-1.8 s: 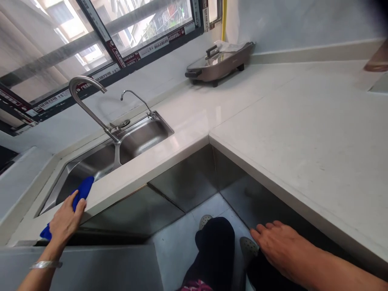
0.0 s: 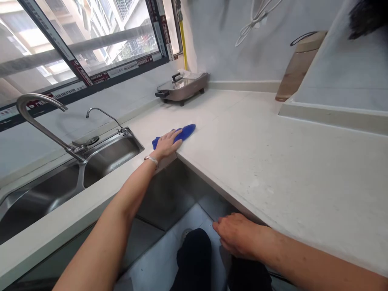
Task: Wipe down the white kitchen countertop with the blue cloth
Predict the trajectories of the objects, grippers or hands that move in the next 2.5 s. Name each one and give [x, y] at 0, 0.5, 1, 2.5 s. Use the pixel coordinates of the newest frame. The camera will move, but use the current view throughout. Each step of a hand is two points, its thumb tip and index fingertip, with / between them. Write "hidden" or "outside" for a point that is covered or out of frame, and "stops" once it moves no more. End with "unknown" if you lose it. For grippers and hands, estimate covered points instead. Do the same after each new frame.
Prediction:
blue cloth: [176, 135] [157, 147] [208, 121] [242, 160]
left hand: [181, 140]/[180, 131] [162, 152]/[161, 143] [219, 126]/[214, 118] [237, 175]/[251, 159]
right hand: [228, 242]/[221, 234] [229, 256]/[220, 248] [219, 258]/[217, 247] [227, 252]/[222, 244]

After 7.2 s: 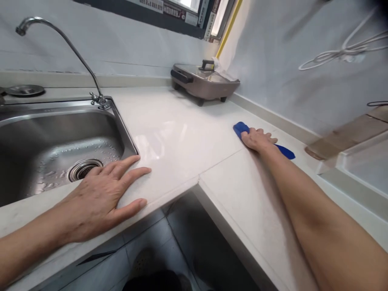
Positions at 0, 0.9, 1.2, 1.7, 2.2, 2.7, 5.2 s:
blue cloth: [255, 137] [186, 158] [248, 201] outside [243, 179] [245, 199] outside
left hand: [141, 201]/[148, 172] [142, 201]/[142, 161] [138, 198]/[143, 165] [140, 181]/[141, 156] [145, 179]/[142, 155] [142, 181]/[141, 155] unknown
right hand: [244, 133]/[248, 133] [184, 160]/[177, 147] [247, 204]/[237, 183] outside/[343, 287] [235, 181]/[234, 165] [241, 205]/[236, 182] outside/[366, 281]

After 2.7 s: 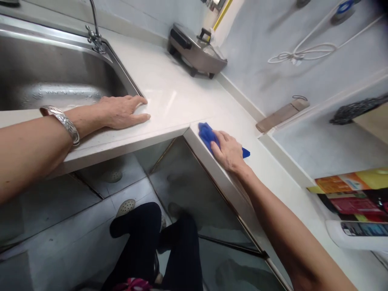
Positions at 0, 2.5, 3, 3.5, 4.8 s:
blue cloth: [215, 141] [256, 191] [281, 181] [241, 132] [294, 241]
right hand: [212, 142]/[211, 132] [258, 193]/[259, 177] [279, 177]/[282, 177] [236, 129]/[240, 129] [292, 245]/[291, 221]

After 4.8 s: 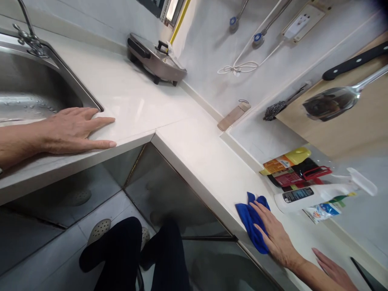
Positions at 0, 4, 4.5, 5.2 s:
blue cloth: [255, 221] [172, 122] [201, 125] [192, 135]
right hand: [253, 226]/[250, 205] [175, 120]/[175, 114] [200, 122]/[203, 121] [192, 135]/[194, 131]

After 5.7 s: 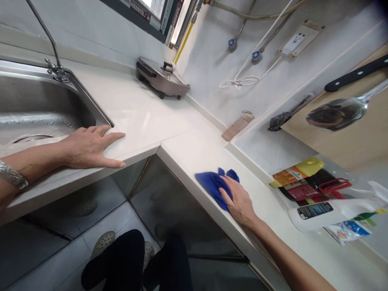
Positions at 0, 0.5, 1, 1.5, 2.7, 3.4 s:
blue cloth: [218, 185] [212, 178] [190, 147] [199, 170] [213, 153] [173, 125]
right hand: [221, 189]/[218, 178] [212, 182]/[210, 171] [190, 148]/[191, 143] [202, 176]/[198, 167] [213, 154]/[214, 151] [168, 123]/[173, 123]

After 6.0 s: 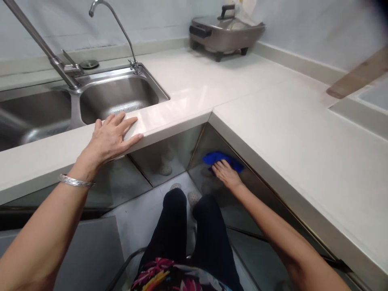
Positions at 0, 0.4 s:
left hand: [141, 135]/[136, 121] [136, 145]/[132, 130]

